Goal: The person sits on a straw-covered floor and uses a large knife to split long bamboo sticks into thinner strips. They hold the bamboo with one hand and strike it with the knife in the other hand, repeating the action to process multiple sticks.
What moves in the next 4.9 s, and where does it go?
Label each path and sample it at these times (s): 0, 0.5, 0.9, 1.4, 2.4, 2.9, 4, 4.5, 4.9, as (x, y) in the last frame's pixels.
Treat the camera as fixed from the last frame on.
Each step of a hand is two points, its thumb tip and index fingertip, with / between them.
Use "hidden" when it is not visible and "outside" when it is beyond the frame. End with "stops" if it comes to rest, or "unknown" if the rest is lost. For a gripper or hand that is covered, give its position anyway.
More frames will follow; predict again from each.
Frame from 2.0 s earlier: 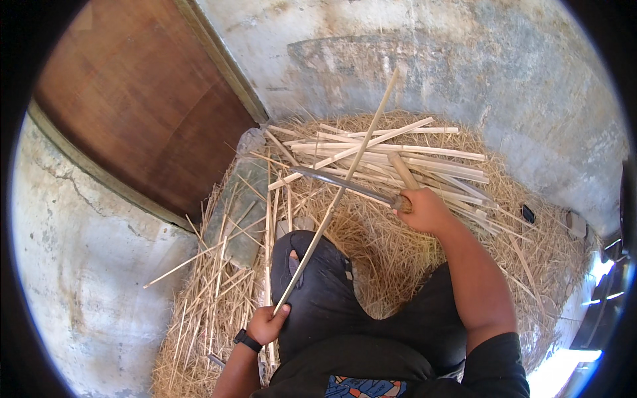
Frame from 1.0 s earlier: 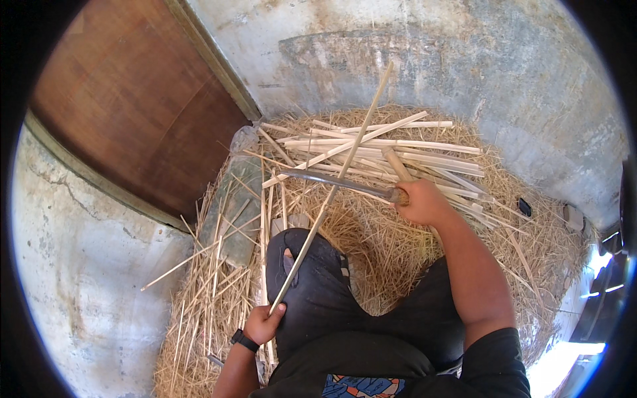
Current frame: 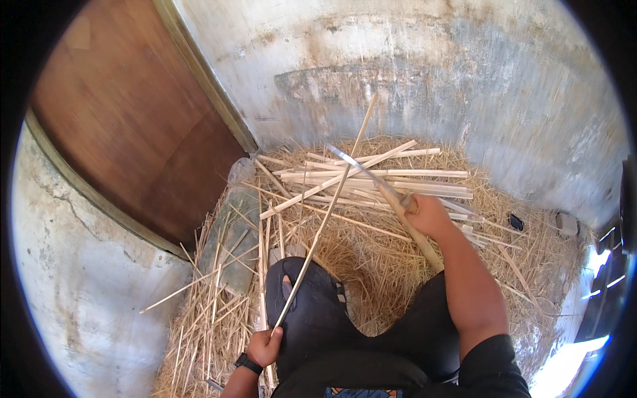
large knife with wooden handle: (376, 179) (385, 169) (370, 186) (353, 211) (342, 230) (361, 195) (369, 184) (359, 194) (359, 195)
right hand: (406, 212)/(410, 205) (411, 210)/(415, 203) (404, 215)/(408, 207) (395, 226)/(397, 218) (390, 236)/(388, 225) (399, 222)/(404, 214) (402, 216)/(407, 206) (394, 222)/(401, 210) (394, 224)/(399, 212)

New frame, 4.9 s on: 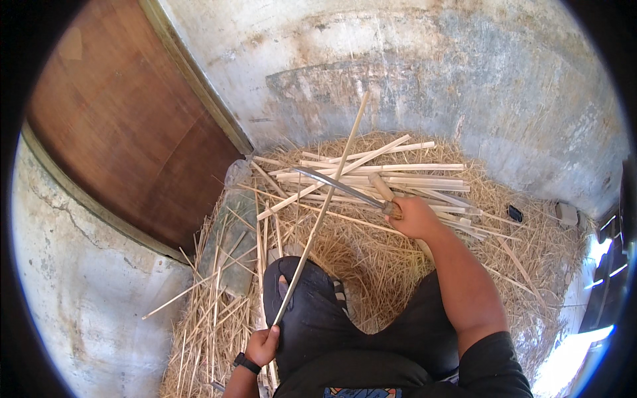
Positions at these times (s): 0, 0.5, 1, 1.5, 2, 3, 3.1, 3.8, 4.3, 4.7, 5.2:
large knife with wooden handle: (352, 192) (351, 192) (349, 192) (350, 194) (346, 205) stops

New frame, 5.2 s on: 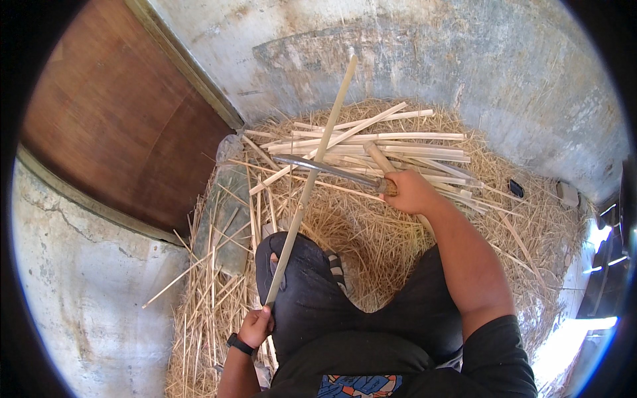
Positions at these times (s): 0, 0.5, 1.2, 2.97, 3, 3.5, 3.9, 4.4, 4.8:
large knife with wooden handle: (340, 173) (340, 173) (341, 173) (353, 156) (349, 161) (357, 158) (350, 159) (349, 161) (355, 158)
left hand: (266, 305)/(270, 328) (269, 306)/(269, 328) (271, 308)/(269, 327) stops
right hand: (385, 198)/(387, 181) (384, 200)/(387, 183) (385, 198)/(388, 182) (393, 191)/(397, 178) (390, 194)/(394, 180) (395, 190)/(398, 176) (384, 195)/(389, 178) (384, 197)/(391, 182) (391, 191)/(395, 177)

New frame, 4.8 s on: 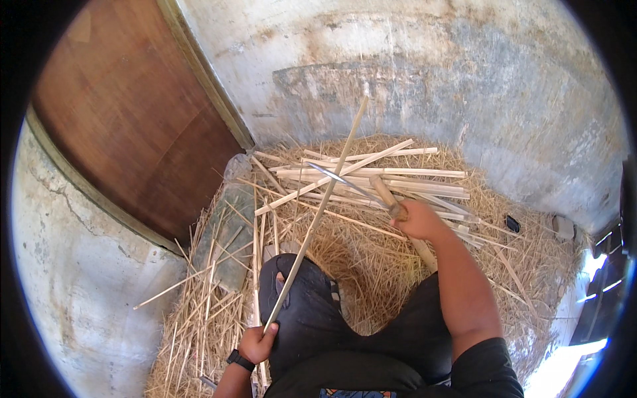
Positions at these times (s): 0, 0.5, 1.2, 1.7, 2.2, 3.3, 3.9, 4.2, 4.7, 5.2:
long thin bamboo strip: (320, 212) (323, 213) (323, 208) (333, 209) (342, 213) (339, 214) (339, 212) (339, 210) (337, 210) (332, 210)
large knife with wooden handle: (362, 190) (366, 189) (345, 213) (348, 209) (363, 189) (372, 176) (364, 188) (346, 229) (336, 237) (348, 208)
right hand: (394, 223)/(398, 211) (400, 222)/(400, 212) (389, 234)/(391, 224) (391, 233)/(392, 223) (398, 224)/(398, 210) (399, 216)/(403, 206) (397, 222)/(397, 212) (392, 239)/(391, 228) (387, 244)/(385, 231) (386, 233)/(389, 221)

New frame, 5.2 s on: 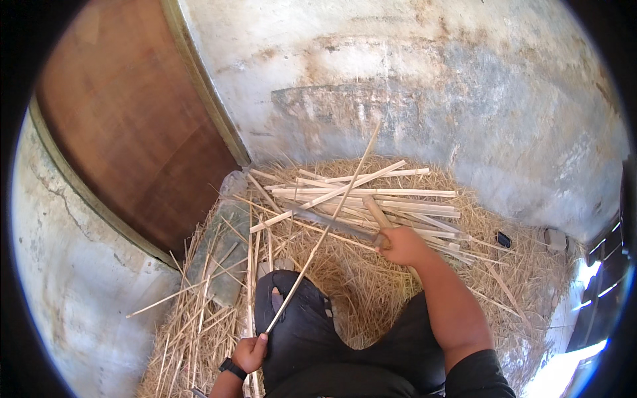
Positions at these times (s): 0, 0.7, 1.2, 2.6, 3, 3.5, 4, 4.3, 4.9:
large knife with wooden handle: (342, 227) (360, 205) (373, 194) (344, 224) (343, 223) (334, 244) (326, 259) (374, 198) (351, 223)
right hand: (380, 252)/(383, 240) (382, 240)/(390, 228) (395, 232)/(399, 219) (382, 250)/(384, 233) (381, 250)/(384, 234) (382, 257)/(378, 245) (375, 268)/(371, 255) (396, 236)/(398, 224) (386, 249)/(388, 236)

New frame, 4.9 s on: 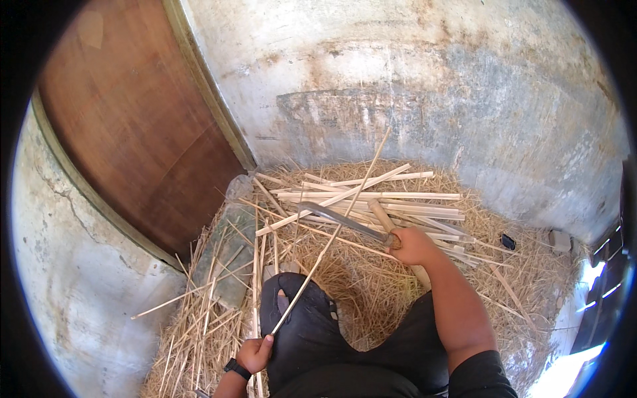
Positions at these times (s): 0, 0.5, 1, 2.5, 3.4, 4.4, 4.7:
large knife with wooden handle: (354, 226) (352, 224) (353, 224) (366, 209) (352, 224) (349, 229) (338, 253)
right hand: (389, 252)/(391, 239) (387, 251)/(390, 235) (386, 253)/(389, 237) (395, 243)/(395, 231) (390, 254)/(390, 242) (387, 257)/(388, 246) (386, 265)/(383, 253)

